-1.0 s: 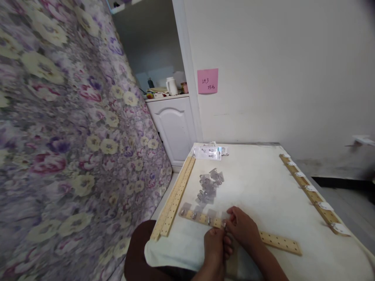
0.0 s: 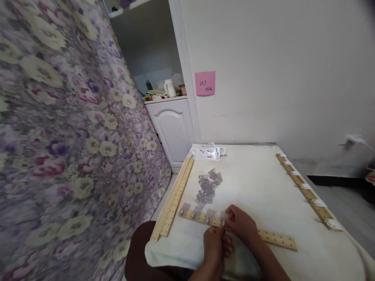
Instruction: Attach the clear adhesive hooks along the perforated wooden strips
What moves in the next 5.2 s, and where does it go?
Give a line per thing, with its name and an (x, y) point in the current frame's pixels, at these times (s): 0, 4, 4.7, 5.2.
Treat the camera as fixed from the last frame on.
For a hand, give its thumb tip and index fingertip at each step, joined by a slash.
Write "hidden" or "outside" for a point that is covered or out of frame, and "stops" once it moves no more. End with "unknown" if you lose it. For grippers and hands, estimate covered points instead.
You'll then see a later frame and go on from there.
clear adhesive hook: hidden (216, 203) (222, 215) (227, 219)
left hand: (224, 223)/(226, 234) (210, 223)/(214, 231) (218, 216)/(218, 228) (223, 222)/(221, 230)
right hand: (228, 220)/(228, 215) (224, 209)/(223, 213) (235, 218)/(230, 217) (234, 217)/(229, 215)

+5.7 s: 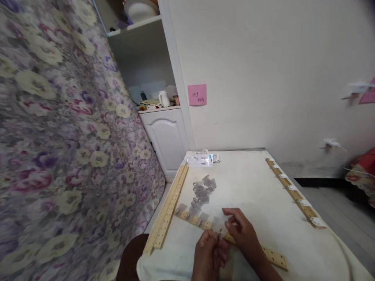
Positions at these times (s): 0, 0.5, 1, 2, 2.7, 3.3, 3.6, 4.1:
clear adhesive hook: (220, 229) (230, 235) (232, 233) stops
left hand: (218, 230)/(217, 241) (229, 239)/(227, 249) (231, 240)/(233, 246) (233, 234)/(236, 247) (233, 235)/(235, 247) (232, 235)/(235, 248) (232, 237)/(235, 247) (232, 240)/(236, 248)
right hand: (228, 222)/(223, 213) (234, 228)/(230, 226) (237, 226)/(231, 223) (240, 232)/(231, 223) (239, 236)/(232, 224) (238, 236)/(232, 224) (239, 236)/(233, 224) (240, 234)/(233, 224)

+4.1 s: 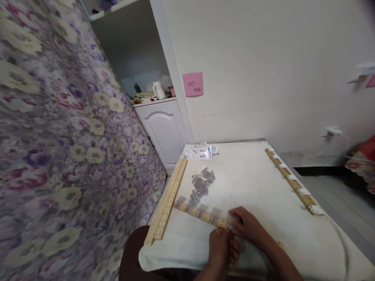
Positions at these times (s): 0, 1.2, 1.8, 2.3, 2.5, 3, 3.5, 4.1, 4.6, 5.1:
clear adhesive hook: hidden hidden hidden hidden hidden (219, 195) (242, 209) (250, 228) stops
left hand: (230, 230)/(233, 237) (229, 229)/(232, 237) (209, 213)/(211, 221) (195, 192)/(197, 193) (195, 191)/(197, 192) (209, 194)/(211, 197) (235, 215)/(238, 218) (248, 237)/(249, 246) (251, 235)/(253, 244) (250, 231)/(253, 245)
right hand: (238, 224)/(231, 214) (237, 222)/(231, 213) (237, 217)/(233, 213) (236, 215)/(232, 213) (236, 215)/(233, 212) (237, 209)/(234, 208) (245, 201)/(247, 210) (252, 219)/(253, 224) (250, 221)/(249, 224) (250, 221)/(247, 222)

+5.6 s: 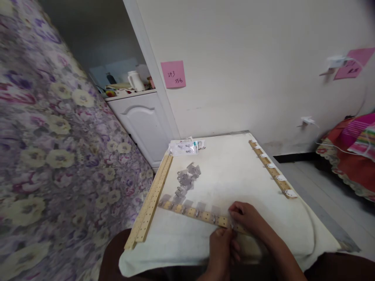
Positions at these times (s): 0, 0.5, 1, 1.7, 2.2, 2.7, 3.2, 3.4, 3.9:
left hand: (232, 225)/(235, 236) (233, 224)/(236, 236) (233, 223)/(235, 236) (233, 224)/(235, 237) (235, 225)/(236, 237) (235, 230)/(236, 238) (231, 230)/(235, 237) (228, 232)/(232, 236) (176, 194)/(178, 197)
right hand: (234, 214)/(231, 215) (234, 214)/(231, 215) (233, 220)/(231, 214) (234, 222)/(231, 215) (234, 222)/(231, 215) (234, 222)/(232, 214) (239, 213)/(240, 214) (245, 229)/(245, 221) (244, 219)/(245, 220)

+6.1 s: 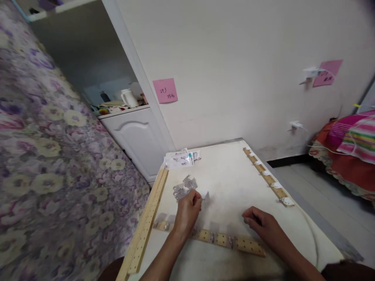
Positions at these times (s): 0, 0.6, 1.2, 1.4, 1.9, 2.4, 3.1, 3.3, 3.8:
clear adhesive hook: (204, 199) (236, 216) (250, 232) (259, 245) (255, 244) stops
left hand: (199, 200)/(201, 203) (228, 219)/(231, 222) (248, 247)/(244, 244) (259, 262)/(256, 267) (257, 251)/(259, 262) (256, 247)/(259, 261) (256, 247)/(259, 261) stops
right hand: (246, 218)/(247, 223) (247, 210)/(243, 212) (251, 221)/(256, 229) (255, 231)/(260, 237) (252, 233)/(253, 239) (253, 234)/(247, 230) (255, 237)/(247, 229) stops

